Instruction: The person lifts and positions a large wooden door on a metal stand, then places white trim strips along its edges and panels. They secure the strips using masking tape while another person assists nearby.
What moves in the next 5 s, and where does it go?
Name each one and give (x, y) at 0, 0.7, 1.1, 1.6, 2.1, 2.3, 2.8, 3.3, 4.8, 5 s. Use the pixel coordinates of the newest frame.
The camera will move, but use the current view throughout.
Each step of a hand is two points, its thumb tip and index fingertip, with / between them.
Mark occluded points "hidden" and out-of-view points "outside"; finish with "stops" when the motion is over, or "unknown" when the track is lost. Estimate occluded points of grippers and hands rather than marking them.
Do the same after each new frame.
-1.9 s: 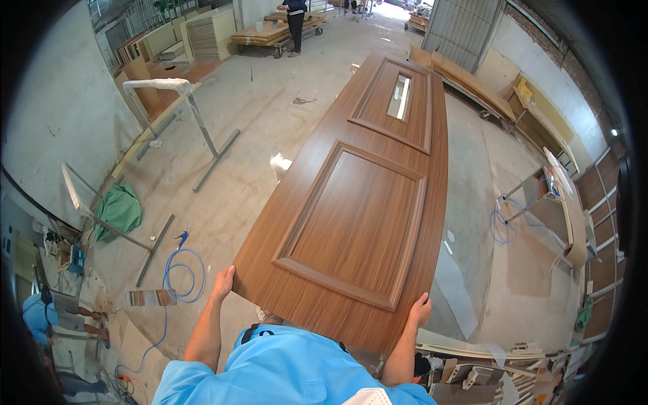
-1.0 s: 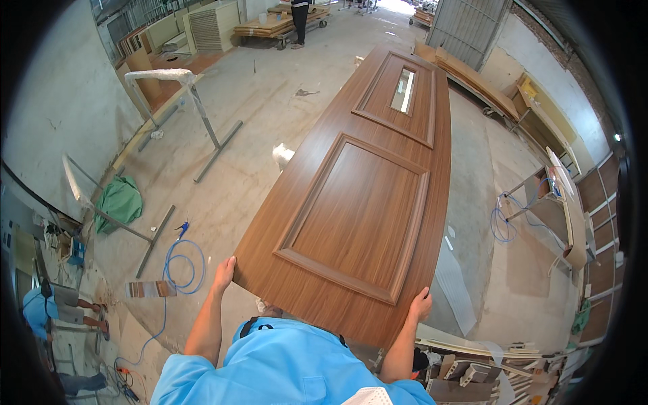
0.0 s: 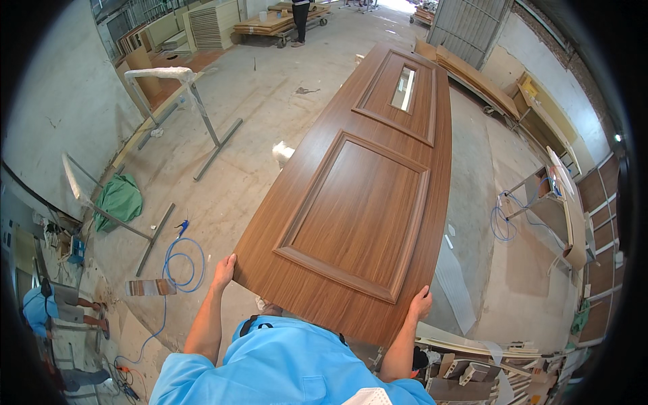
left hand: (233, 254)/(235, 258) (234, 254)/(236, 258) (238, 257)/(236, 261) (239, 257)/(236, 261) (222, 262)/(221, 263) (197, 303)/(199, 306) (226, 385)/(232, 384) (187, 360)/(192, 359) (47, 277)/(47, 280) (46, 274)/(45, 278)

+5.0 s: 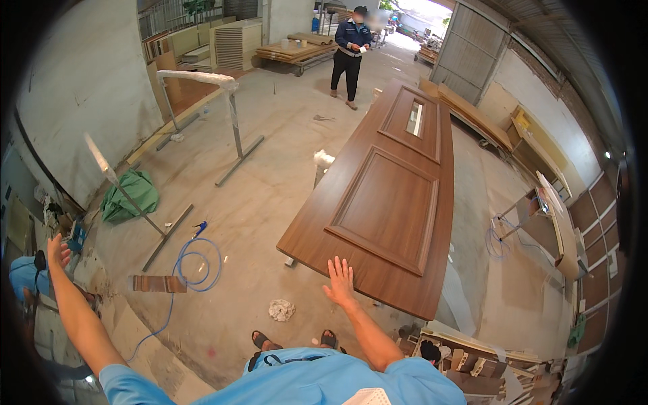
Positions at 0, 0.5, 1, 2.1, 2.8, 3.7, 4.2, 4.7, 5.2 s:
left hand: (56, 233)/(52, 238) (71, 240)/(72, 243) (220, 381)/(225, 385) (167, 362)/(173, 363) (95, 309)/(100, 311) (78, 245)/(79, 245) (97, 229)/(98, 231) (140, 239)/(143, 241) (270, 238)/(280, 232)
right hand: (324, 287)/(331, 261) (325, 288)/(332, 262) (332, 289)/(343, 264) (242, 271)/(247, 274) (146, 240)/(151, 242) (101, 227)/(105, 229) (113, 316)/(113, 319) (155, 325)/(157, 326) (159, 368)/(158, 366)

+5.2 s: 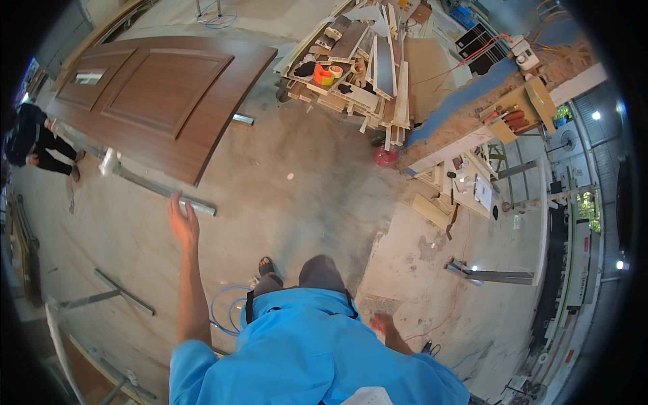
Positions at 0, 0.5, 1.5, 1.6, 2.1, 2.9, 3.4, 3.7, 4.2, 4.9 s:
left hand: (187, 205)/(179, 194) (193, 112)/(175, 116) (197, 110)/(183, 122) (199, 114)/(184, 124) (207, 140)/(211, 153) (149, 20)/(148, 21) (155, 29)/(156, 32) (138, 34)/(139, 38) outside outside
right hand: (375, 313)/(373, 315) (384, 214)/(384, 216) (270, 53)/(273, 54) (283, 50)/(288, 50) (251, 37)/(253, 42) (240, 19)/(241, 22) (211, 9)/(211, 10) outside outside outside

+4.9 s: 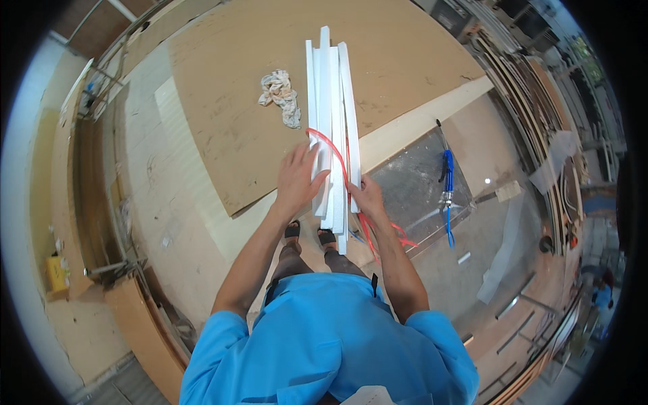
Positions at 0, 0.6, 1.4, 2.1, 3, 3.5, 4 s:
bundle of white foam strips: (327, 132) (323, 141) (321, 131) (302, 90) (486, 316) (461, 393) (486, 386)
white foam strip: (351, 124) hidden hidden hidden hidden hidden (474, 401)
red plastic string: (349, 187) (328, 239) (305, 221) hidden hidden (418, 361) (465, 365)
left hand: (326, 176)/(317, 151) (311, 248)/(314, 241) (315, 175)/(302, 159) (303, 127)/(299, 113) (422, 325)/(427, 309) (430, 393)/(427, 385) (474, 393)/(466, 390)
right hand: (347, 184)/(350, 184) (322, 179)/(358, 162) (324, 145)/(347, 128) (308, 122)/(328, 103) (425, 347)/(452, 351) (424, 404)/outside (463, 402)/(464, 401)

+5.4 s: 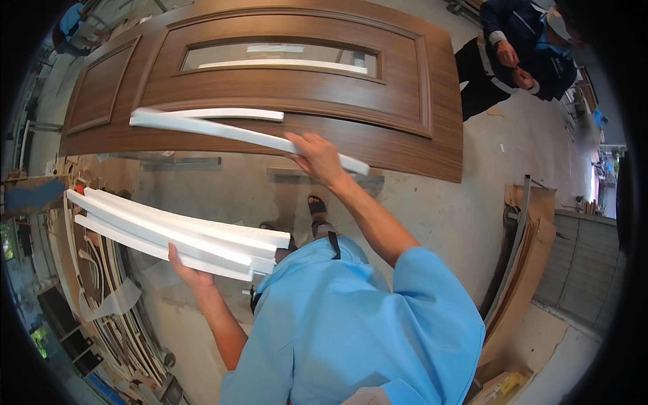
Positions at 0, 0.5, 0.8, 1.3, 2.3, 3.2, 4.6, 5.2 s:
bundle of white foam strips: (177, 235) (161, 249) (147, 284) (129, 306) (57, 186) (65, 127) (73, 106) (69, 95)
white foam strip: (248, 136) (237, 100) (145, 146) (115, 137) (86, 139) stops
left hand: (169, 244)/(179, 226) (160, 258)/(167, 241) (148, 290)/(152, 275) (129, 312)/(135, 301) (56, 191)/(65, 184) (63, 133)/(73, 131) (69, 117)/(75, 117) (64, 106)/(71, 105)
right hand: (296, 155)/(291, 136) (317, 155)/(311, 136) (199, 160)/(191, 147) (126, 135)/(122, 128) (69, 172)/(72, 173) (75, 130)/(78, 129) (73, 130)/(74, 121) (62, 125)/(66, 122)

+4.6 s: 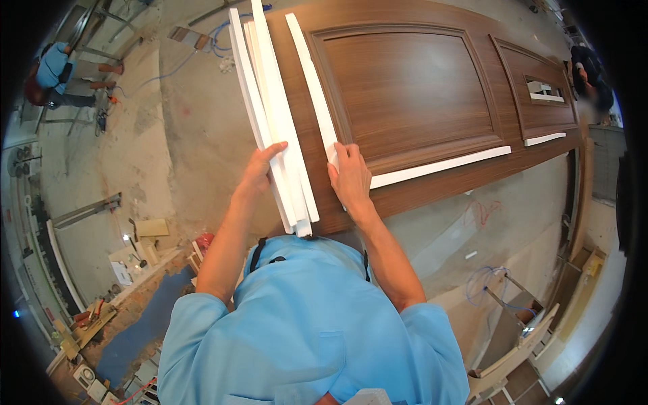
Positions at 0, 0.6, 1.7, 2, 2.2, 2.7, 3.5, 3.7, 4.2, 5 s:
bundle of white foam strips: (273, 122) (253, 96) (173, 23) outside outside outside outside outside outside (512, 3)
white foam strip: (318, 101) (325, 88) stops
white foam strip: hidden hidden (408, 36) (397, 35) (397, 42) (407, 56) stops
white foam strip: hidden hidden hidden hidden hidden hidden hidden outside (519, 40) (503, 37)
left hand: (284, 143)/(284, 142) (260, 121)/(266, 120) (172, 37)/(187, 37) (198, 1)/(210, 6) outside outside outside outside outside (512, 3)/(511, 9)
right hand: (332, 166)/(337, 146) (308, 162)/(317, 152) (366, 32)/(395, 37) (348, 31)/(380, 35) (344, 36)/(371, 42) outside/(354, 0) outside outside (495, 38)/(502, 46) (470, 29)/(477, 34)

